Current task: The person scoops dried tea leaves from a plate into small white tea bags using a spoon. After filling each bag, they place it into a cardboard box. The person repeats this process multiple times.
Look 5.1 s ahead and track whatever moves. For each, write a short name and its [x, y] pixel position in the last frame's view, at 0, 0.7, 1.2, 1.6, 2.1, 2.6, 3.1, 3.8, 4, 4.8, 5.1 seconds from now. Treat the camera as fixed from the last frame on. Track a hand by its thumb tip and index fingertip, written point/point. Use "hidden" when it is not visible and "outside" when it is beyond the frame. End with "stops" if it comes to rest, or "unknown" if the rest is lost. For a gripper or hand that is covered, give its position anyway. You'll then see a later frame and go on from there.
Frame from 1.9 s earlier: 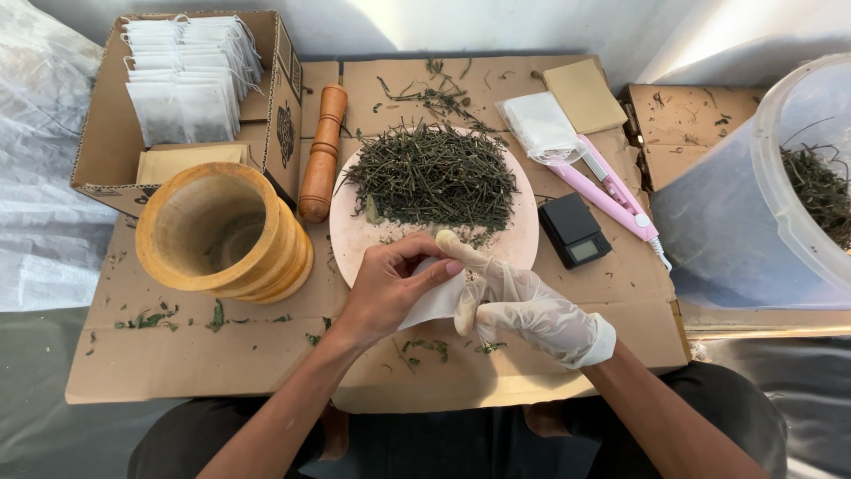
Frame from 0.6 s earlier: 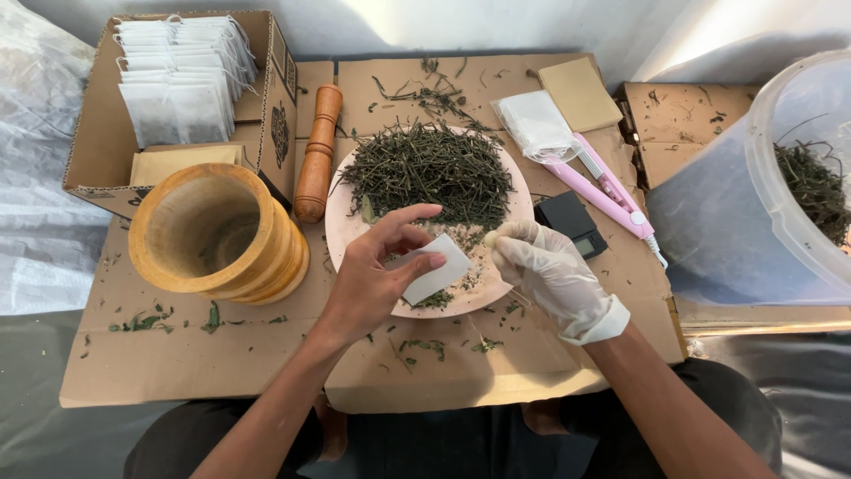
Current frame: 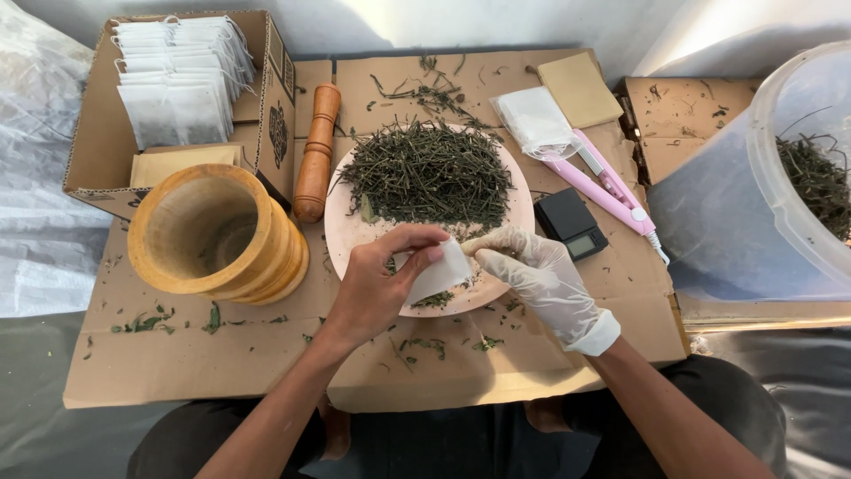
small white tea bag: [437, 270] [437, 267] [442, 263] [441, 262] [456, 278] [459, 282] [392, 231] [391, 239] [391, 240] [396, 247] [399, 248]
clear plastic spoon: hidden hidden hidden hidden hidden hidden [466, 255] [476, 215] [491, 208] [466, 249] [468, 248]
left hand: [443, 254]/[451, 235] [435, 247]/[450, 236] [455, 258]/[456, 245] [445, 250]/[450, 246] [470, 282]/[475, 246] [485, 305]/[474, 250] [421, 243]/[401, 203] [419, 252]/[397, 215] [418, 255]/[396, 216] [419, 263]/[400, 223] [421, 264]/[404, 224]
right hand: [467, 258]/[458, 249] [467, 266]/[455, 256] [456, 274]/[450, 249] [449, 272]/[443, 256] [457, 291]/[447, 275] [451, 304]/[441, 285] [476, 272]/[481, 258] [505, 248]/[482, 236] [509, 331]/[491, 216] [496, 246]/[478, 241] [500, 239]/[484, 233]

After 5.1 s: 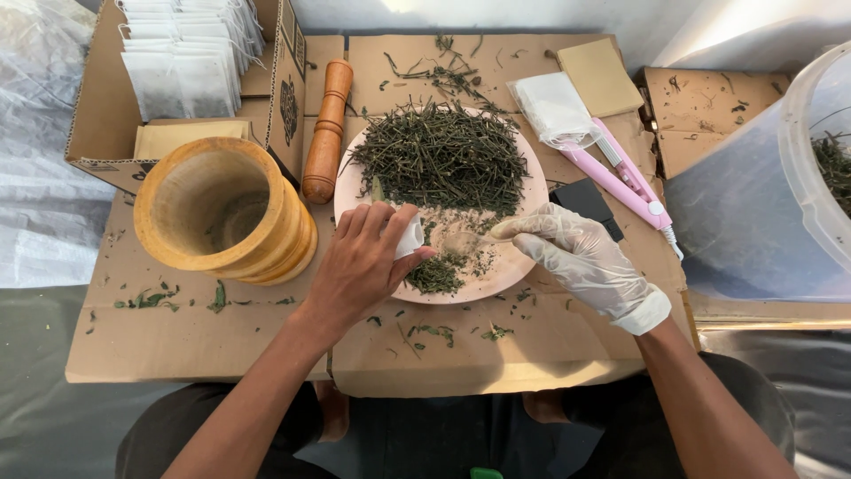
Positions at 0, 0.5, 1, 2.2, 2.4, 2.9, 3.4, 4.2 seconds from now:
clear plastic spoon: [481, 239] [489, 228] [494, 223] [480, 246] [475, 253] [504, 240] stops
right hand: [516, 232]/[499, 225] [520, 227]/[506, 218] [519, 221]/[505, 213] [522, 228]/[509, 224] [509, 237]/[494, 235] [522, 228]/[517, 236] [518, 222]/[509, 236] [516, 222]/[507, 232]

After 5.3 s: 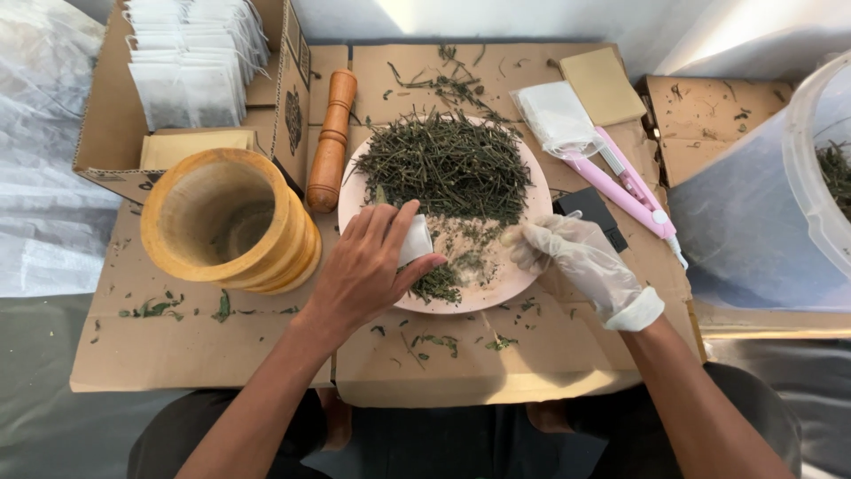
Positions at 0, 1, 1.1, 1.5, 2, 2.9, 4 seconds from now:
small white tea bag: [416, 239] [420, 240] [421, 240] [428, 248] [432, 249] [414, 228] [394, 231]
clear plastic spoon: [503, 246] [503, 235] [508, 231] [494, 236] [449, 228] [489, 202] [461, 247]
left hand: [444, 260]/[419, 207] [445, 262]/[427, 214] [445, 263]/[428, 215] [455, 274]/[437, 219] [456, 279]/[443, 220] [430, 253]/[418, 203] [422, 255]/[396, 201]
right hand: [516, 227]/[507, 236] [540, 212]/[525, 217] [549, 207]/[530, 211] [532, 210]/[514, 219] [460, 194]/[450, 202] [544, 182]/[538, 177] [489, 255]/[472, 246]

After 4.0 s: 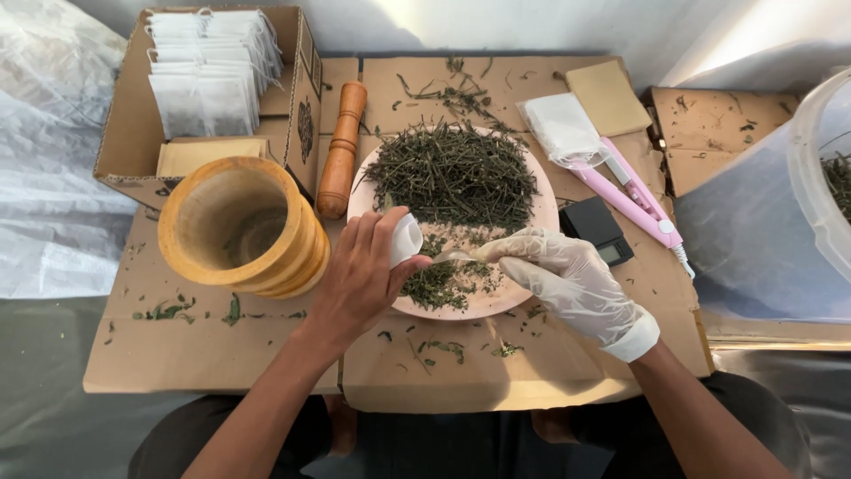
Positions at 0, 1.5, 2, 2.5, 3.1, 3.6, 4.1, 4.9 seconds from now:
small white tea bag: [406, 239] [420, 242] [431, 259] [438, 258] [414, 235] [414, 238] [415, 238] [422, 251]
clear plastic spoon: [471, 255] [487, 258] [500, 243] [456, 244] [483, 228] [472, 238] [476, 258] [486, 253]
left hand: [432, 264]/[407, 210] [447, 261]/[421, 213] [456, 286]/[436, 233] [464, 282]/[445, 231] [441, 255]/[417, 207] [438, 254]/[415, 216] [439, 254]/[416, 218] [439, 254]/[432, 238]
right hand: [498, 265]/[482, 255] [519, 225]/[505, 234] [534, 213]/[519, 225] [471, 225]/[464, 229] [509, 221]/[496, 223] [481, 226]/[470, 227] [500, 228]/[487, 239] [518, 221]/[499, 231]

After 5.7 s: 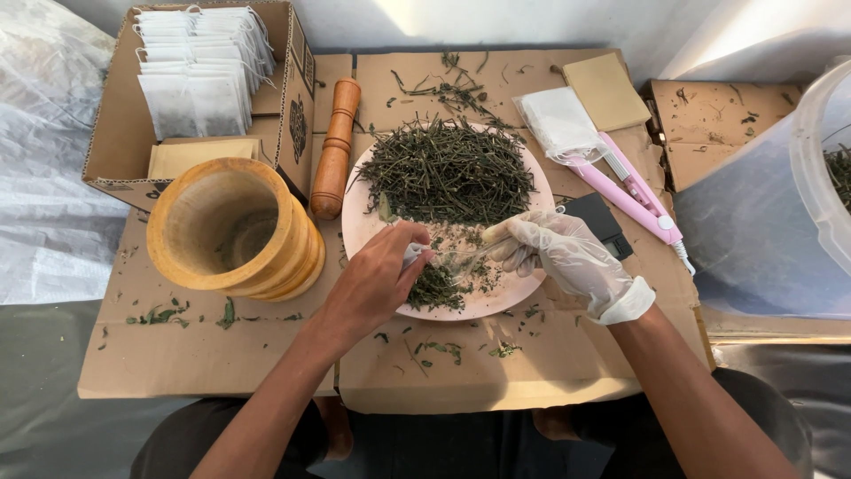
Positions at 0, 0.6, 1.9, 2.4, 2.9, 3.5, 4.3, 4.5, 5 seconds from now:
small white tea bag: [414, 253] [406, 233] [410, 233] [433, 257] [439, 254] [435, 259] [391, 223] stops
clear plastic spoon: [479, 253] [489, 255] [496, 250] [495, 236] [474, 237] [472, 231] [468, 222] [464, 224] [462, 217]
left hand: [429, 256]/[428, 244] [423, 234]/[421, 218] [437, 242]/[423, 198] [456, 275]/[447, 205] [470, 279]/[449, 196] [469, 270]/[441, 230] [428, 232]/[394, 195] [425, 231]/[391, 194] [428, 240]/[385, 193]
right hand: [511, 221]/[492, 229] [519, 225]/[499, 240] [531, 218]/[516, 230] [528, 209]/[514, 218] [502, 206]/[490, 220] [458, 231]/[455, 230] [496, 209]/[482, 209] [484, 211]/[473, 212] [477, 211]/[463, 208]

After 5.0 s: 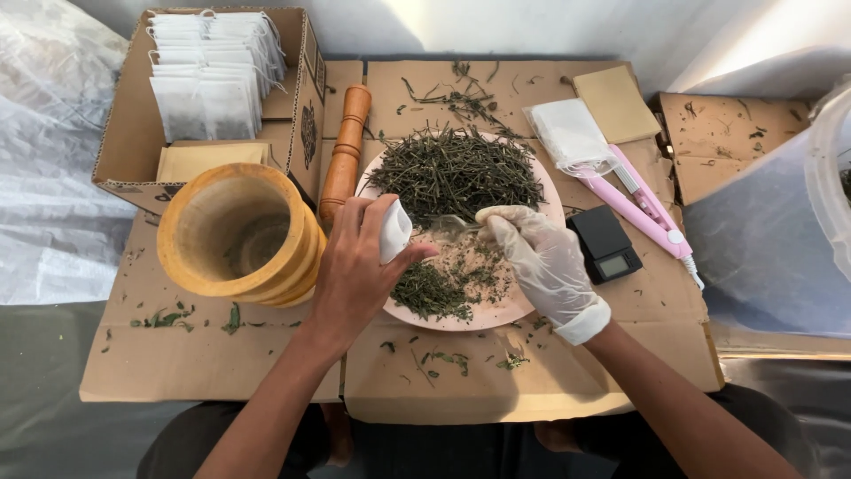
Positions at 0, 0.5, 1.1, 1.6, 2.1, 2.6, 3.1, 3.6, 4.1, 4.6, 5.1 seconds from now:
small white tea bag: [395, 230] [405, 237] [415, 249] [440, 264] [439, 255] [420, 241] [426, 235] [429, 237] [436, 244] [445, 253] [458, 258]
clear plastic spoon: [472, 228] [448, 255] [502, 226] [480, 255] [491, 242] [492, 237] [481, 260] [492, 246] [513, 228] [503, 241] [481, 248]
left hand: [438, 250]/[396, 201] [443, 262]/[407, 212] [451, 285]/[418, 217] [469, 304]/[448, 239] [461, 281]/[445, 230] [439, 258]/[427, 217] [439, 253]/[431, 209] [439, 260]/[433, 206] [446, 267]/[441, 217] [459, 277]/[454, 227] [467, 285]/[466, 232]
right hand: [488, 222]/[474, 218] [464, 271]/[448, 252] [532, 221]/[517, 215] [516, 237]/[500, 237] [526, 231]/[510, 224] [520, 222]/[505, 223] [506, 237]/[494, 245] [517, 221]/[502, 230] [553, 202]/[537, 209] [533, 216]/[513, 222] [499, 240]/[482, 236]

